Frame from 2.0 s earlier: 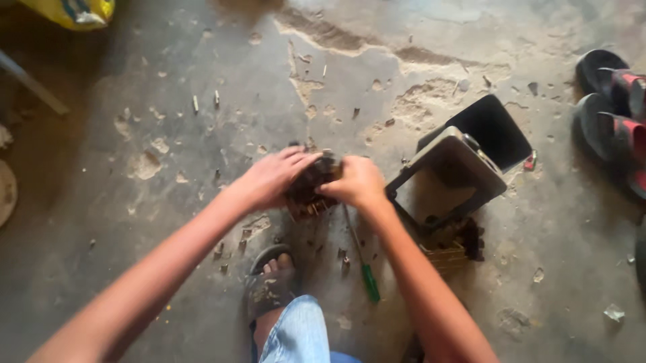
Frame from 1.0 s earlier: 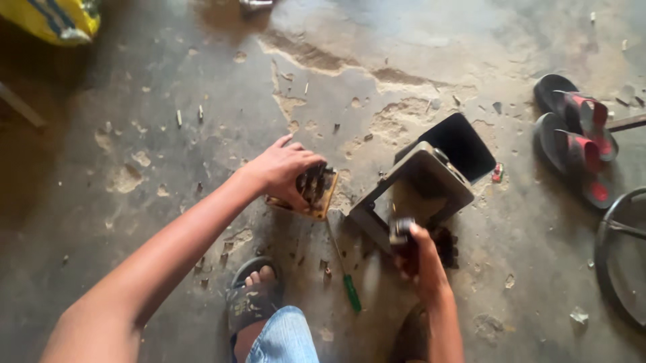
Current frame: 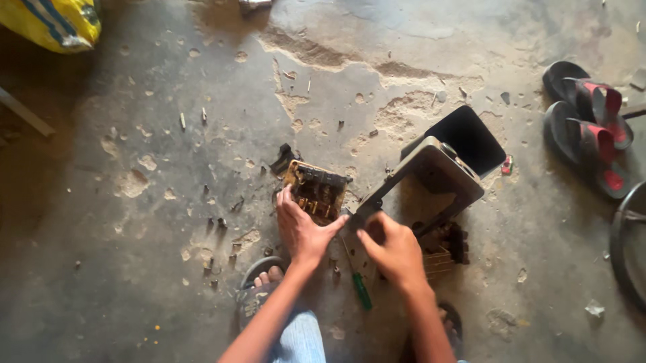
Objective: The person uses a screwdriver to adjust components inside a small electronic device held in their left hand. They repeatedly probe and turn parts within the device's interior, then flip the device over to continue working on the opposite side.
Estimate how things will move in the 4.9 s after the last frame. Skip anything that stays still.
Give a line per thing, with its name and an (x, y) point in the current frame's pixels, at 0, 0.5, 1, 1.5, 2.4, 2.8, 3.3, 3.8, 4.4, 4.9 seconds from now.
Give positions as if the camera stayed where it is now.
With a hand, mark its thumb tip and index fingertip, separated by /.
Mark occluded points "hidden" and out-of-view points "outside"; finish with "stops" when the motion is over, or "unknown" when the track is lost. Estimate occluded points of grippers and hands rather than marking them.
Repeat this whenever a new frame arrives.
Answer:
electrical switch mechanism with beige frame and red button: (316, 192) (307, 191) (326, 210) (336, 226) (328, 216) (324, 200) (322, 197) (346, 230) (336, 226) (316, 216)
small dark coil block: (396, 254) (388, 267) stops
left hand: (347, 216)/(286, 185) (319, 233)/(289, 179) (313, 240)/(329, 218) (290, 244)/(282, 220) (306, 216)/(300, 208) (302, 194)/(294, 185) (303, 191)/(297, 181) (329, 244)/(328, 238) (323, 276)/(330, 262) (288, 251)/(276, 236)
right hand: (358, 233)/(369, 226) (320, 199)/(333, 184) (356, 239)/(353, 209) (359, 248)/(362, 222) (356, 227)/(358, 214) (343, 233)/(351, 197) (337, 223)/(342, 186) (395, 222)/(389, 232) (375, 231)/(373, 243) (344, 240)/(342, 251)

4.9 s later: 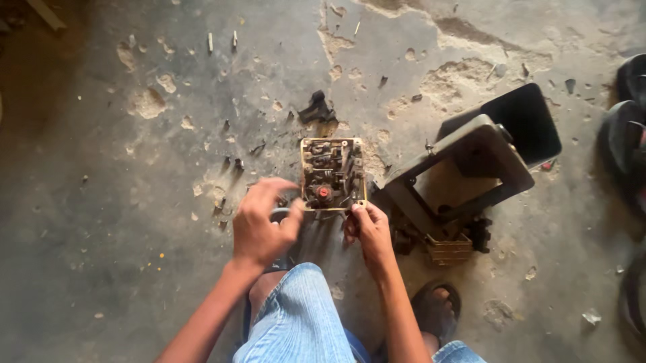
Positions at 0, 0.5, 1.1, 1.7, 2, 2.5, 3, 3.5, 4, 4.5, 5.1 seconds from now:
electrical switch mechanism with beige frame and red button: (332, 175) (340, 175) (344, 181) (356, 189) (352, 189) (352, 188) (356, 189) (362, 193) (362, 195) stops
green-handled screwdriver: (373, 245) (372, 242) (525, 298) (499, 205) (478, 160) (450, 158) (380, 151) (373, 159) (375, 166) (389, 163) (400, 167)
left hand: (301, 205)/(291, 188) (326, 184)/(328, 181) (327, 197)/(334, 187) (344, 202)/(342, 188) (336, 202)/(333, 185) (337, 202)/(332, 187) (342, 203)/(340, 190) (349, 211)/(333, 187) (349, 211)/(334, 188) (347, 210)/(335, 186) (341, 209)/(334, 187)
right hand: (356, 205)/(352, 216) (376, 269)/(398, 270) (627, 293)/(638, 278) (616, 216)/(608, 223) (595, 176)/(584, 196) (616, 176)/(591, 214) (395, 172)/(400, 163) (399, 186)/(408, 176) (399, 189)/(406, 175) (398, 179)/(414, 178) (391, 184)/(406, 179)

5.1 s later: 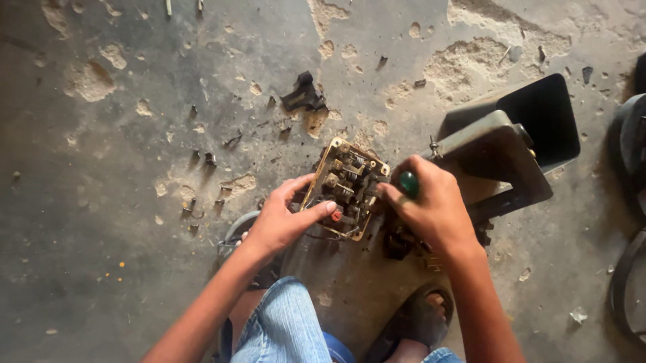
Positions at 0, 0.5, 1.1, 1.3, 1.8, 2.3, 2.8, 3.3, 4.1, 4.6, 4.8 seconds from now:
electrical switch mechanism with beige frame and red button: (347, 190) (349, 191) (350, 191) (348, 189) (350, 188) (352, 189) (352, 189) (351, 190) (335, 183) stops
green-handled screwdriver: (407, 183) (407, 189) (405, 192) (410, 191) (422, 186) (413, 186) (412, 184) (416, 193) (384, 185) (389, 186) (392, 187)
left hand: (329, 208)/(321, 180) (335, 211)/(325, 181) (337, 211)/(325, 180) (334, 208)/(323, 180) (335, 207)/(324, 179) (337, 207)/(325, 177) (338, 206)/(325, 176) (336, 207)/(322, 177) (288, 206)/(296, 180) (294, 207)/(299, 178) (293, 208)/(299, 179)
right hand: (386, 181)/(402, 176) (391, 190)/(407, 183) (398, 184)/(408, 172) (393, 186)/(408, 185) (395, 187)/(410, 183) (396, 182)/(407, 180) (396, 176)/(409, 177) (394, 181)/(410, 183) (386, 186)/(397, 181) (384, 175)/(394, 184) (384, 182)/(400, 182)

